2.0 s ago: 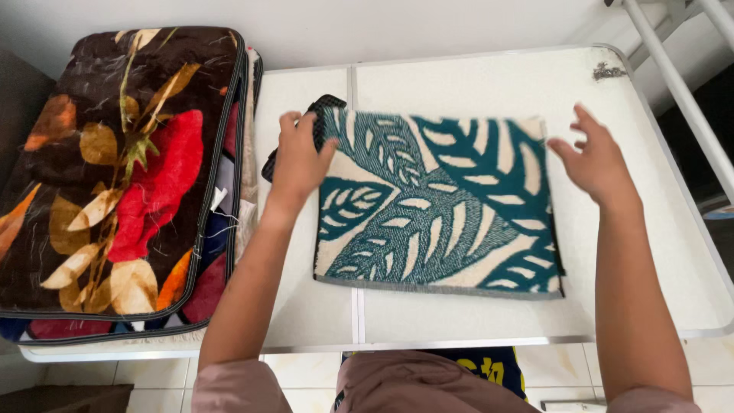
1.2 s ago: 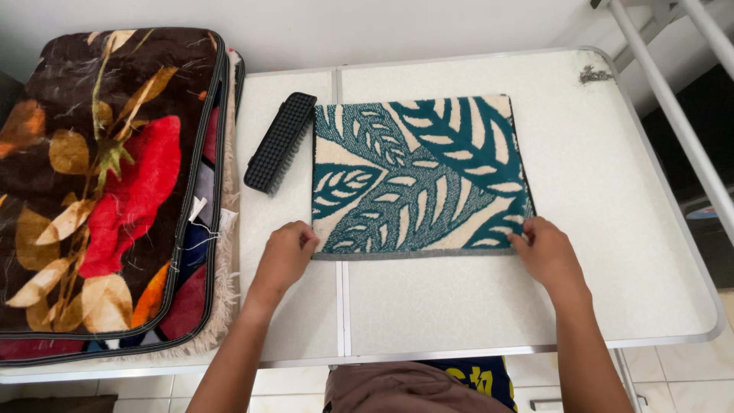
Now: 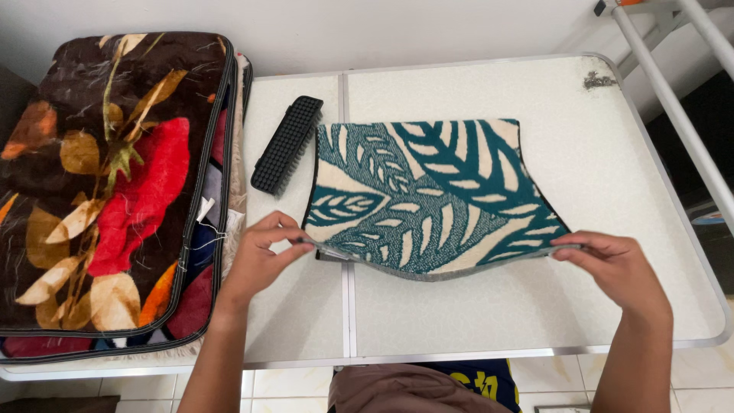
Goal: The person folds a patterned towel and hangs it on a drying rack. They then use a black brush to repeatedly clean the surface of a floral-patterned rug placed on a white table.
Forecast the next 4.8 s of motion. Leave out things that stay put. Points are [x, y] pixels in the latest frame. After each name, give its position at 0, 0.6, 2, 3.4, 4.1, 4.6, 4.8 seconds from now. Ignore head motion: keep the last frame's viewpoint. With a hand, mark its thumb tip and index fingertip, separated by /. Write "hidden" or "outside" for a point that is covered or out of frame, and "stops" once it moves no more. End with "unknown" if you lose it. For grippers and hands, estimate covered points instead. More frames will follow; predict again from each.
teal and cream leaf-patterned towel: [427, 193] [431, 206] [434, 175] [431, 230] [434, 228] [445, 176] [438, 202]
left hand: [310, 249]/[310, 238] [335, 143]/[327, 139] [316, 242]/[315, 233] [316, 261]/[317, 254] [331, 178]/[328, 197] [302, 197]/[301, 186] [316, 246]/[318, 235]
right hand: [563, 252]/[555, 242] [516, 142]/[518, 148] [542, 261]/[542, 250] [537, 278]/[537, 262] [531, 186]/[536, 202] [596, 201]/[587, 198] [551, 271]/[547, 267]

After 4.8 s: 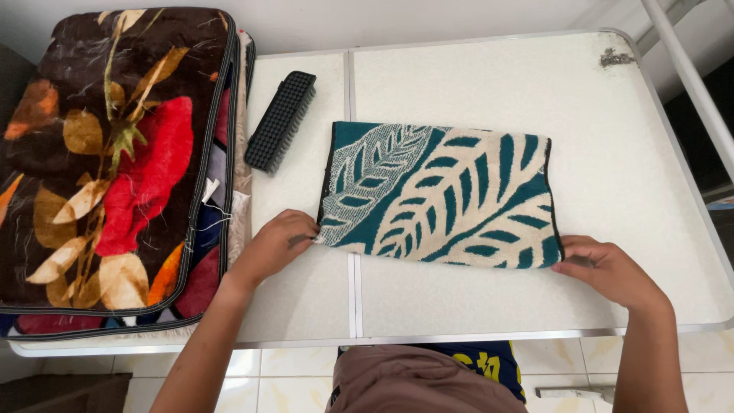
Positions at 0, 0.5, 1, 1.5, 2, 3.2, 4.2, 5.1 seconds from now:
teal and cream leaf-patterned towel: [440, 195] [440, 191] [467, 89] [474, 136] [471, 178] [495, 94] [479, 149] [436, 241]
left hand: [314, 242]/[316, 231] [335, 130]/[325, 134] [262, 40]/[273, 52] [270, 39]/[266, 34] [333, 116]/[325, 62] [271, 2]/[277, 3] [306, 134]/[297, 91] [358, 125]/[349, 122]
right hand: [557, 265]/[552, 260] [538, 143]/[546, 159] [661, 75]/[650, 79] [707, 63]/[700, 52] [609, 99]/[601, 82] outside/[733, 46] [659, 147]/[648, 108] [524, 129]/[536, 134]

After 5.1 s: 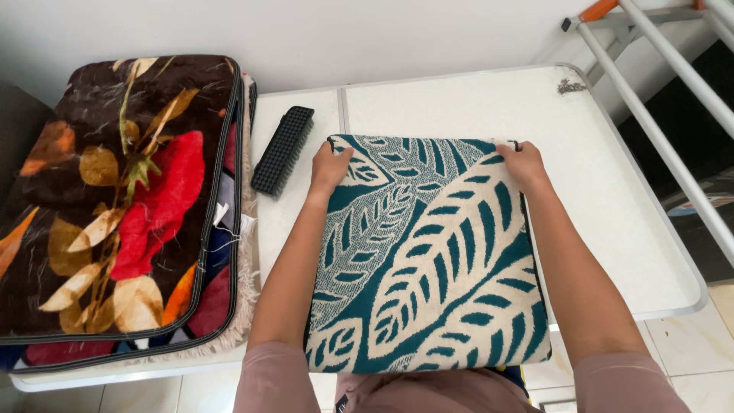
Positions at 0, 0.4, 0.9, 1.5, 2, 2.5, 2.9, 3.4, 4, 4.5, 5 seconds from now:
teal and cream leaf-patterned towel: [427, 252] [452, 217] [493, 230] outside outside outside outside outside outside outside outside
left hand: [349, 147]/[340, 145] [358, 128]/[363, 104] [481, 108]/[491, 74] outside outside outside outside outside outside outside outside
right hand: [499, 146]/[510, 150] [586, 125]/[602, 100] [698, 209]/[697, 201] outside outside outside outside outside outside outside outside

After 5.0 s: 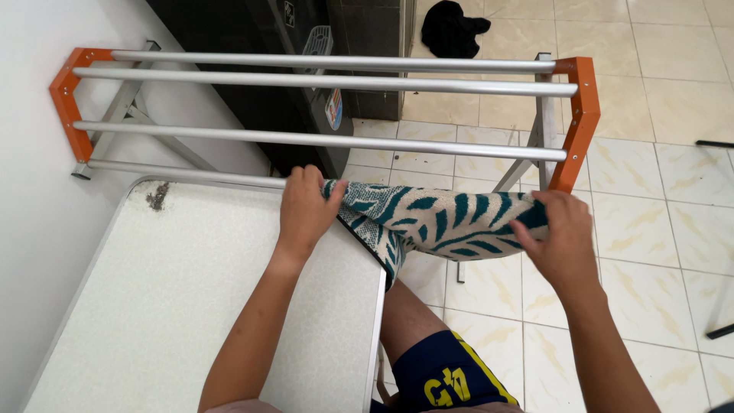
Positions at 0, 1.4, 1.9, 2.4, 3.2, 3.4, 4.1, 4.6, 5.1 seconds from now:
teal and cream leaf-patterned towel: [430, 223] [436, 206] [436, 209] [407, 214] stops
left hand: [341, 185]/[321, 190] [332, 186]/[333, 191] [321, 194]/[318, 171] [293, 247]/[294, 225] outside outside outside unknown
right hand: [511, 225]/[532, 194] [541, 203]/[552, 198] [542, 219]/[573, 223] [528, 232]/[562, 237] outside outside outside unknown

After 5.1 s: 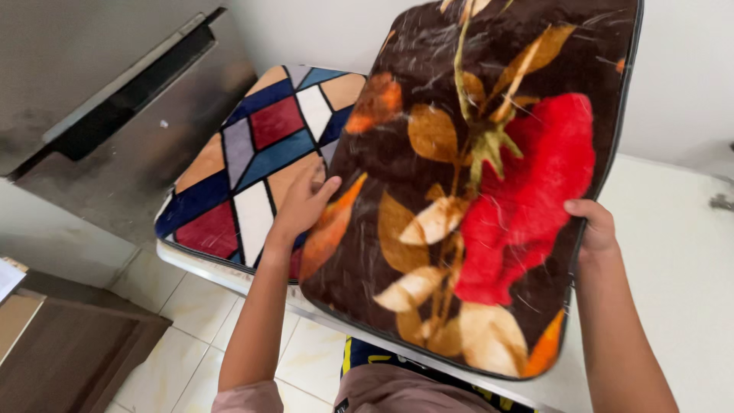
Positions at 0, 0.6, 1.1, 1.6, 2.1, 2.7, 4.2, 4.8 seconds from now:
black brush: [411, 148] [411, 148] [411, 148] [411, 148] [411, 148] [540, 201] [594, 219] [597, 208]
brown floral rug with red rose: [470, 184] [542, 271] [515, 251] [506, 262] [500, 260] [494, 254] [472, 252] [474, 245]
left hand: [337, 180]/[327, 160] [473, 210]/[456, 179] [482, 193]/[457, 165] [456, 207]/[437, 176] [447, 207]/[430, 175] [439, 189]/[409, 170] [461, 166]/[446, 155] [496, 150]/[483, 150]
right hand: [569, 206]/[545, 182] [610, 334]/[627, 344] [530, 259]/[544, 227] [487, 284]/[520, 267] [420, 148]/[392, 122] [531, 216]/[556, 187] [585, 210]/[598, 190] [585, 210]/[609, 188]

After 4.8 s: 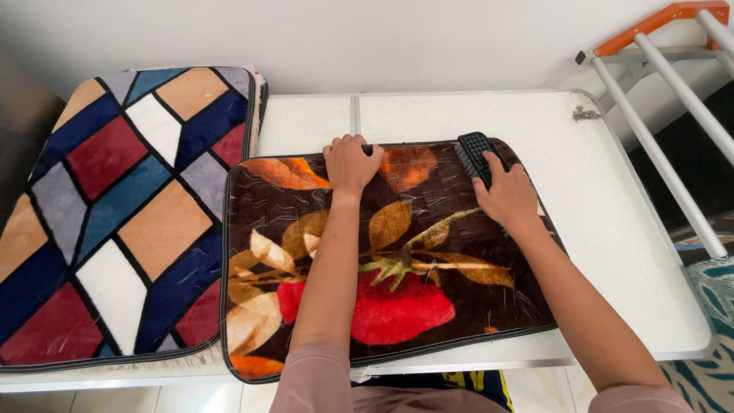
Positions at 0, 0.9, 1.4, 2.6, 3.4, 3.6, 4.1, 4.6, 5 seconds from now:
black brush: [486, 174] [495, 173] [467, 173] [423, 168] [460, 181] [529, 184] [461, 193] [476, 173] [474, 181]
left hand: [375, 145]/[363, 148] [384, 146]/[361, 156] [376, 137]/[361, 163] [378, 143]/[373, 161] [397, 150]/[368, 169] [396, 152]/[368, 170] [395, 153]/[366, 169] [394, 152]/[369, 164] [388, 148]/[372, 159]
right hand: [477, 179]/[490, 150] [485, 161]/[495, 138] [458, 179]/[463, 153] [414, 181]/[419, 147] [451, 186]/[454, 161] [520, 175]/[530, 152] [450, 190]/[452, 167] [461, 178]/[463, 150] [463, 174]/[469, 153]

